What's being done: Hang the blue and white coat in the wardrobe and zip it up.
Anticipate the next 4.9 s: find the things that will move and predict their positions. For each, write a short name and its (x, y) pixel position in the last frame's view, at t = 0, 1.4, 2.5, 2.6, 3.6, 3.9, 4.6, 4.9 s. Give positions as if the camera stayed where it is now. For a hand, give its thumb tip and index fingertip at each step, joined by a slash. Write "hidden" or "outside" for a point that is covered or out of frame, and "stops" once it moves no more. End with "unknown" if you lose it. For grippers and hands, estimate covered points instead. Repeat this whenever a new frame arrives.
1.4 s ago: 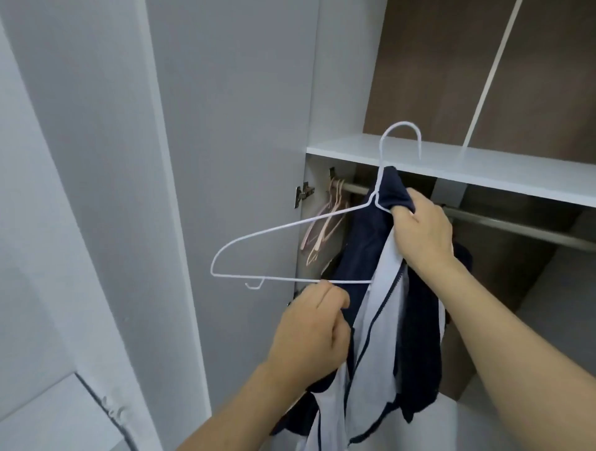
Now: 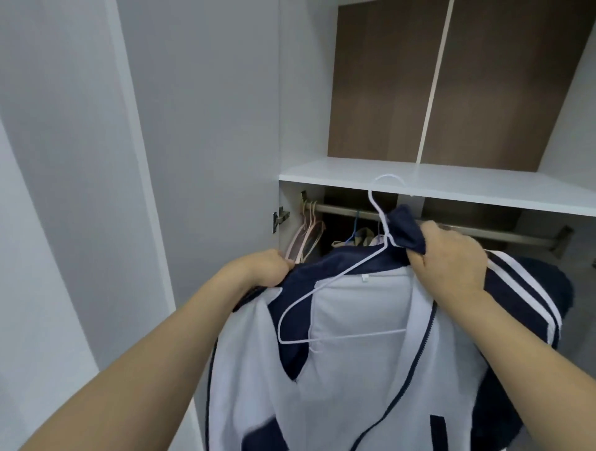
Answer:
white clothes hanger: (382, 249) (431, 236) (423, 245) (423, 245) hidden hidden hidden hidden
blue and white zip jacket: (391, 349) (436, 301) (395, 312) (394, 316) (390, 350) (387, 362) (387, 379) (394, 378)
left hand: (284, 253)/(288, 264) (423, 253)/(424, 255) (402, 357)/(403, 341) (402, 376)/(401, 365) (400, 424)/(398, 420) (397, 428)/(397, 426) (396, 434)/(395, 435) (400, 422)/(401, 422)
right hand: (415, 246)/(429, 247) (454, 259)/(455, 255) (423, 337)/(420, 331) (420, 349)/(418, 341) (425, 425)/(417, 418) (414, 428)/(422, 415) (412, 442)/(410, 438) (413, 432)/(412, 430)

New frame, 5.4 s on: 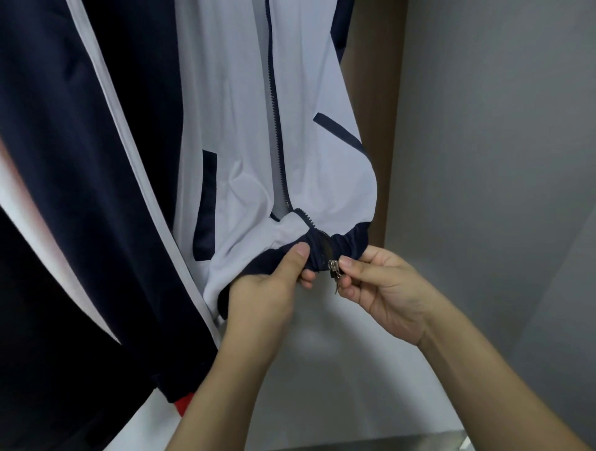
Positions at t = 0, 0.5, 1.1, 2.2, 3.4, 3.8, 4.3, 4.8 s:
blue and white zip jacket: (251, 130) (251, 135) (255, 141) (255, 147) (256, 137) (266, 131) (266, 118) (265, 119)
left hand: (303, 244)/(313, 278) (302, 242)/(312, 274) (307, 249)/(313, 282) (310, 287)/(306, 304) (329, 274)/(321, 270) (340, 280)/(326, 283) (322, 240)/(314, 254) (305, 198)/(299, 210)
right hand: (337, 265)/(333, 260) (336, 265)/(332, 261) (331, 261)/(333, 261) (336, 252)/(333, 252) (341, 255)/(337, 255) (344, 252)/(357, 265) (348, 250)/(357, 260) (356, 268)/(359, 267)

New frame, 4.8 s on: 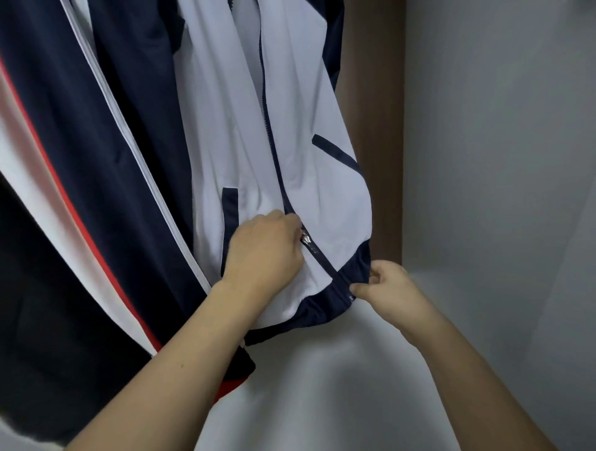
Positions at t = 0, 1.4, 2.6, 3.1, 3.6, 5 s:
blue and white zip jacket: (256, 153) outside outside outside outside hidden
left hand: (294, 223)/(291, 233) outside/(289, 5) outside outside outside unknown
right hand: (350, 285)/(354, 283) (299, 104)/(305, 109) outside outside outside unknown

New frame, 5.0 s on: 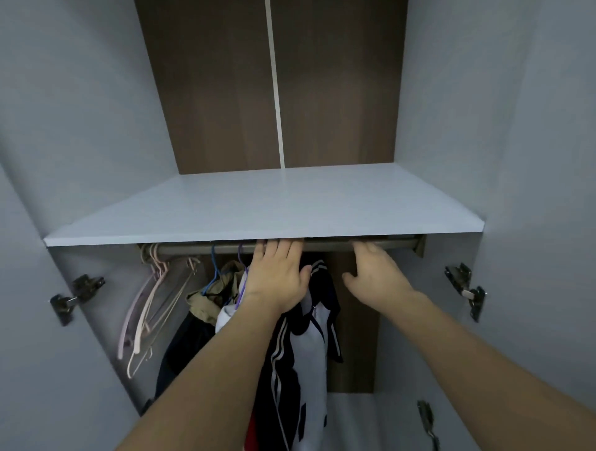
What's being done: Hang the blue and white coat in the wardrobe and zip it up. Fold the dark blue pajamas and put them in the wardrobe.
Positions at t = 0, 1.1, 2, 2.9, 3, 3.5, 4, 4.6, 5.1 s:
left hand: (309, 262)/(300, 232) (355, 352)/(366, 301) unknown
right hand: (345, 270)/(352, 238) (463, 406)/(481, 344) unknown

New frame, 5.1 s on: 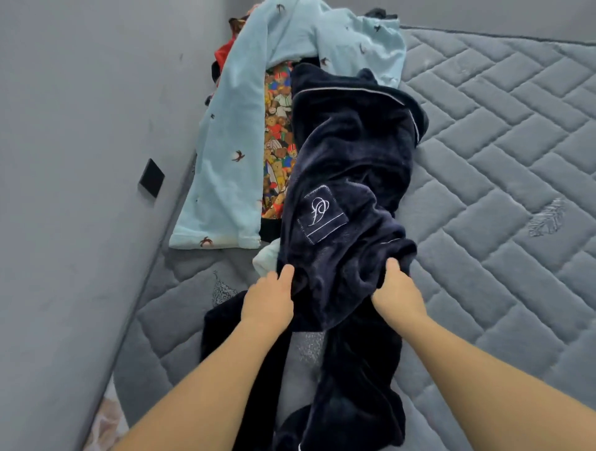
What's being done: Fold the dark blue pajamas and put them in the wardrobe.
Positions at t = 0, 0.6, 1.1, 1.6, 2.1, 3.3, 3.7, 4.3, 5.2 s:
dark blue velvet pajama top: (349, 228) (350, 285) (324, 296) (378, 316) outside outside outside outside outside
left hand: (288, 298)/(288, 269) (297, 326)/(283, 313) (241, 314)/(213, 296) (296, 419)/(292, 404) outside outside/(589, 278) outside outside outside
right hand: (375, 285)/(380, 270) (390, 294)/(396, 274) (373, 350)/(363, 360) (466, 337)/(468, 337) outside unknown

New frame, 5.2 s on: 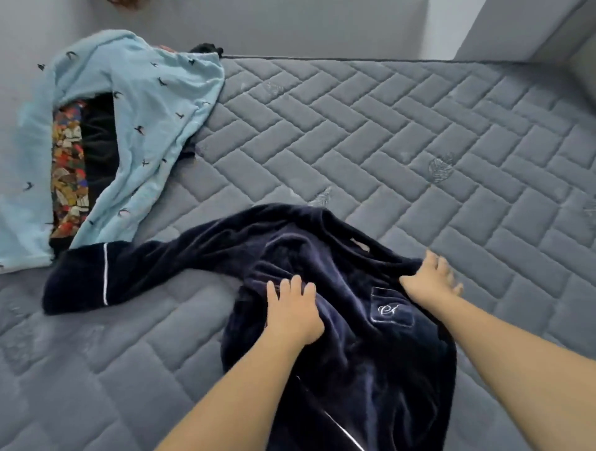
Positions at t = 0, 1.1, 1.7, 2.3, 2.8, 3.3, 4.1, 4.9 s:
dark blue velvet pajama top: (345, 330) (403, 294) (459, 300) (525, 255) (406, 280) (406, 280) (384, 313) (409, 366)
left hand: (307, 312)/(307, 280) (508, 283)/(516, 252) (537, 297)/(537, 274) (572, 252)/(567, 236) (521, 284)/(490, 257) (517, 285)/(481, 259) (351, 420)/(350, 370) (325, 429)/(284, 411)
right hand: (407, 279)/(433, 253) (570, 371)/(579, 357) outside outside (536, 299)/(557, 284) (536, 297)/(556, 283) (414, 388)/(419, 387) outside/(451, 429)

